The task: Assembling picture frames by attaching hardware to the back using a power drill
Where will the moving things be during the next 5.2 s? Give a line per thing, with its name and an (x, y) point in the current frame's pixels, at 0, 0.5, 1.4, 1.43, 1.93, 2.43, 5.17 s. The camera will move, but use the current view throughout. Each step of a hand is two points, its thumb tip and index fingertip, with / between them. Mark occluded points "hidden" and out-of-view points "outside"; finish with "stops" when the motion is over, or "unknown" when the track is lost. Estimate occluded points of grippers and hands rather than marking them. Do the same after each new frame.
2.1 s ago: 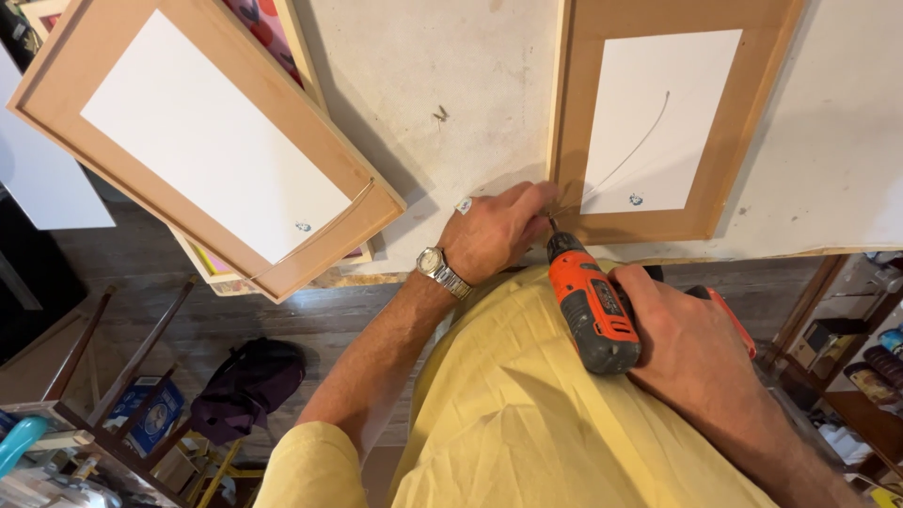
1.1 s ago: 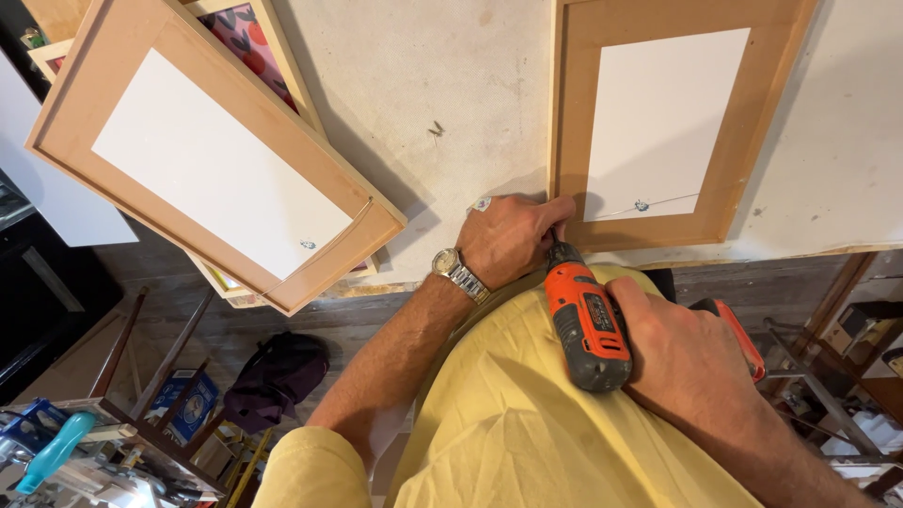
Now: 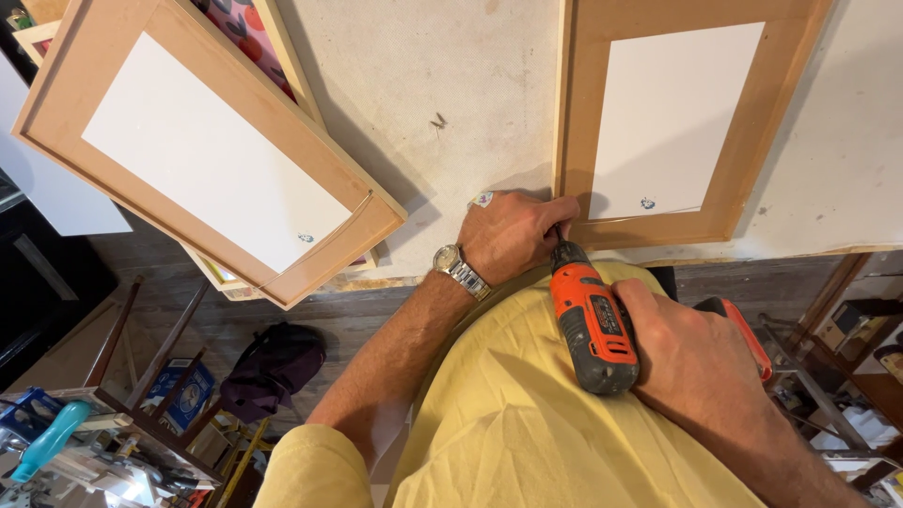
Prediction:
orange and black cordless drill: (607, 322) (605, 320) (605, 315) (605, 315) (600, 311) (597, 313) outside
thin metal hanging wire: (645, 216) (648, 210) (645, 213) (644, 214) (641, 228) (641, 233) (709, 273)
left hand: (547, 227)/(559, 224) (555, 232)/(559, 223) (553, 231)/(569, 211) (553, 231)/(569, 211) (549, 233)/(571, 211) (552, 235)/(566, 213) (438, 130)/(426, 151)
right hand: (604, 349)/(627, 321) (610, 340)/(628, 318) (585, 342)/(633, 319) (587, 341)/(634, 319) (598, 335)/(631, 314) (613, 329)/(629, 314) outside

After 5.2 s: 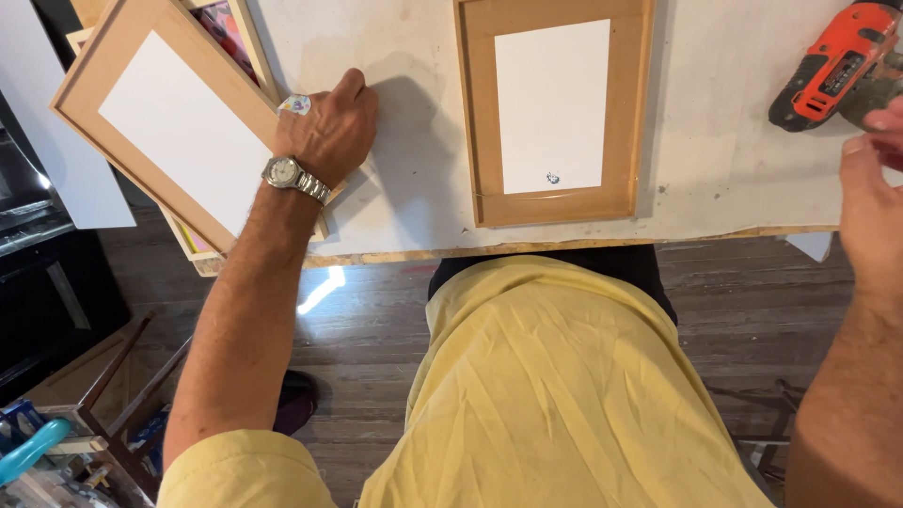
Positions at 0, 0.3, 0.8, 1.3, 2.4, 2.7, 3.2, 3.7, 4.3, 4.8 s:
thin metal hanging wire: (543, 195) (543, 195) (543, 195) (599, 186) (586, 183) (584, 183) (581, 182) (574, 188) (578, 198) (576, 197)
left hand: (360, 99)/(352, 119) (535, 222)/(548, 200) (614, 254)/(627, 251) (631, 191)/(637, 189) (632, 195)/(643, 194) (634, 197)/(643, 197) (630, 200)/(631, 204) (629, 204)/(633, 205) (631, 211)/(637, 209) (636, 210)/(642, 201)
right hand: (863, 138)/(885, 113) (645, 230)/(644, 217) (622, 261)/(621, 261) (642, 217)/(659, 212) (652, 203)/(671, 214) (652, 203)/(671, 214) (653, 194)/(648, 189) (649, 201)/(646, 198) (651, 210)/(652, 198) (652, 209)/(664, 198)

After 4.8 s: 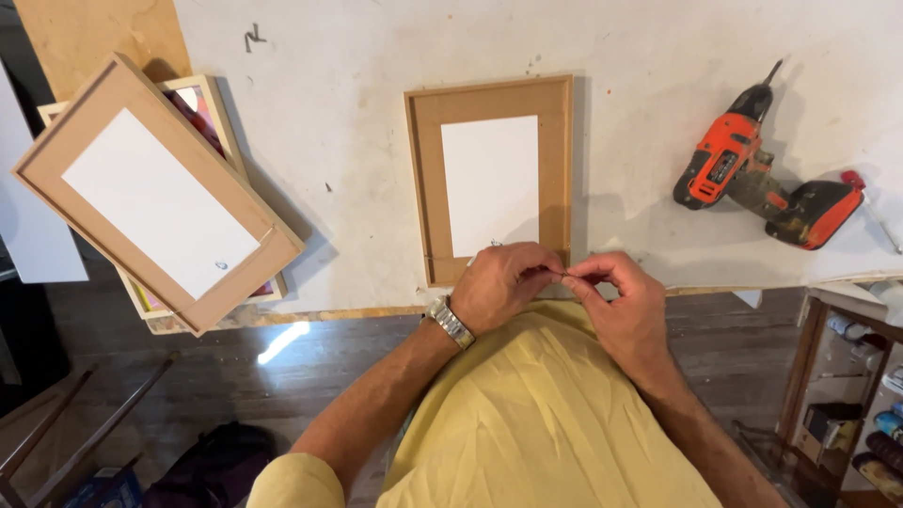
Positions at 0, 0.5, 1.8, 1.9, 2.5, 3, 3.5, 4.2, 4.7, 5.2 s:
thin metal hanging wire: (501, 265) (504, 264) (503, 260) (502, 260) (502, 259) (505, 253) (503, 249) (502, 245) (505, 240) (506, 238)
left hand: (555, 276)/(560, 269) (559, 274)/(560, 270) (557, 277)/(553, 256) (556, 278)/(553, 257) (558, 271)/(560, 260) (562, 260)/(557, 243) (559, 251)/(567, 251) (561, 235)/(562, 242) (567, 236)/(570, 243) (567, 241)/(567, 245)
right hand: (568, 276)/(577, 267) (570, 280)/(583, 272) (565, 270)/(573, 257) (567, 273)/(570, 260) (564, 274)/(570, 265) (570, 262)/(573, 259) (564, 253)/(569, 254) (571, 243)/(576, 248) (570, 249)/(569, 241) (575, 250)/(582, 239)

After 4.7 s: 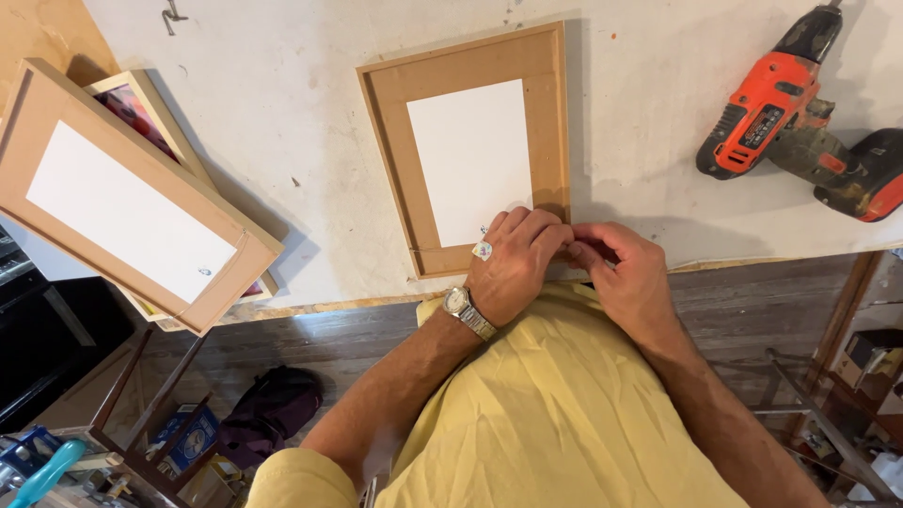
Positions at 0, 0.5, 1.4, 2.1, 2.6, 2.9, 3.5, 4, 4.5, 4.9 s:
orange and black cordless drill: (792, 131) (792, 131) (792, 131) (771, 124) (628, 336) (619, 330) (610, 331) (610, 332) (593, 325) (597, 326)
left hand: (560, 234)/(566, 238) (561, 237)/(564, 237) (562, 226)/(557, 231) (537, 225)/(551, 230) (533, 228)/(546, 237) (530, 232)/(547, 235) (531, 228)/(544, 234) (531, 228)/(545, 232) (544, 215)/(546, 227) (536, 217)/(544, 230)
right hand: (568, 241)/(566, 231) (574, 240)/(583, 226) (572, 227)/(581, 227) (739, 182)/(800, 106) (622, 351)/(615, 326) (626, 349)/(610, 314) (617, 349)/(610, 307) (620, 348)/(611, 309) (601, 345)/(605, 322) (604, 346)/(609, 325)

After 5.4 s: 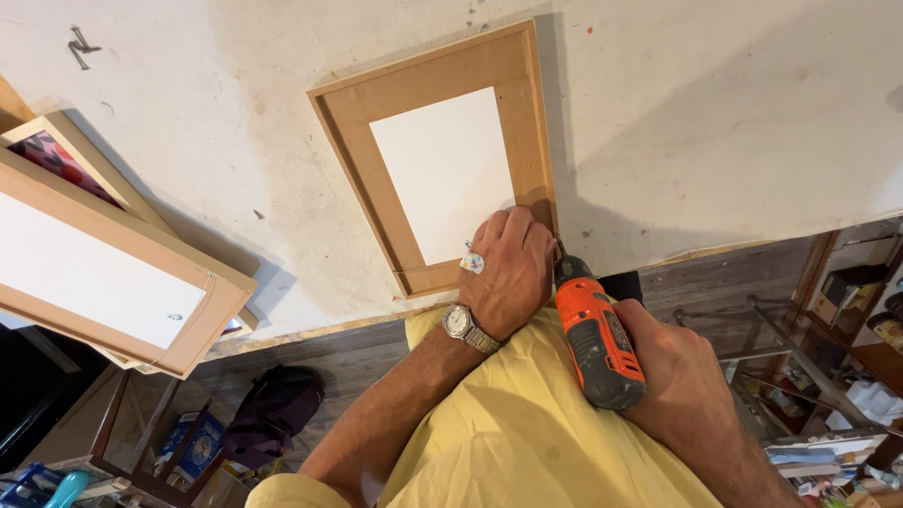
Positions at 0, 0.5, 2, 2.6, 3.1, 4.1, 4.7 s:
orange and black cordless drill: (600, 339) (602, 338) (599, 336) (618, 345) (733, 146) stops
wooden picture frame with red animal print: (443, 174) (442, 174) (447, 177) (447, 177) (448, 171) (454, 174) (463, 194)
thin metal hanging wire: (473, 258) (473, 258) (474, 259) (474, 260) (478, 256) (478, 260) (484, 277)
left hand: (540, 230)/(535, 252) (534, 233)/(534, 253) (532, 235)/(531, 257) (539, 234)/(531, 256) (562, 269)/(547, 236) (564, 284)/(547, 247) (438, 319)/(406, 287)
right hand: (608, 364)/(609, 336) (610, 364)/(616, 340) (602, 357)/(618, 341) (621, 360)/(622, 331) (725, 198)/(731, 136) (575, 286)/(587, 283) (569, 282)/(571, 256)

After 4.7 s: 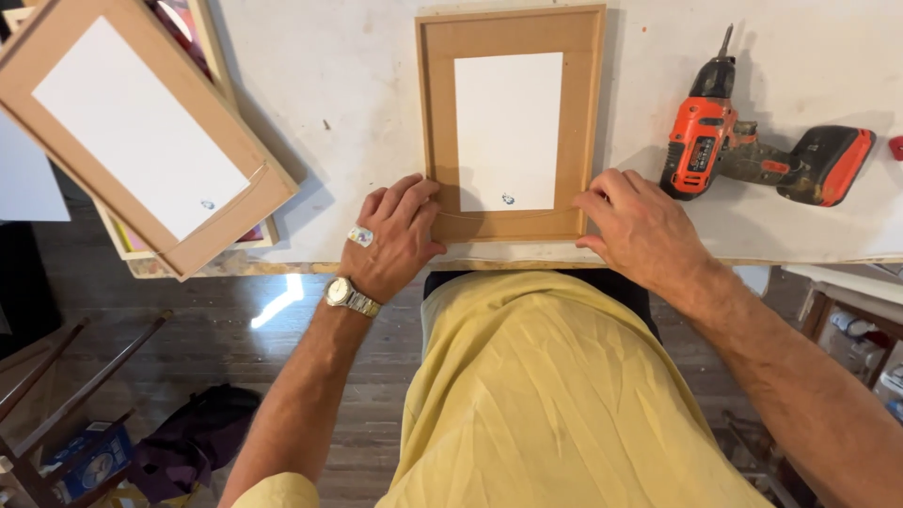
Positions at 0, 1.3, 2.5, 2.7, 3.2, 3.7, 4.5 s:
wooden picture frame with red animal print: (508, 130) (507, 132) (707, 92) (740, 121) (639, 254) (561, 246) (192, 223)
thin metal hanging wire: (508, 216) (508, 216) (645, 370) (686, 377) hidden hidden hidden
left hand: (455, 249)/(434, 209) (443, 227)/(423, 178) (404, 372)/(380, 318) (400, 367)/(456, 354) (524, 192)/(546, 189) (439, 255)/(460, 238) (63, 269)/(69, 240)
right hand: (582, 242)/(590, 209) (585, 232)/(591, 221) outside outside (791, 129)/(752, 129) (673, 249)/(647, 226) (297, 205)/(297, 170)

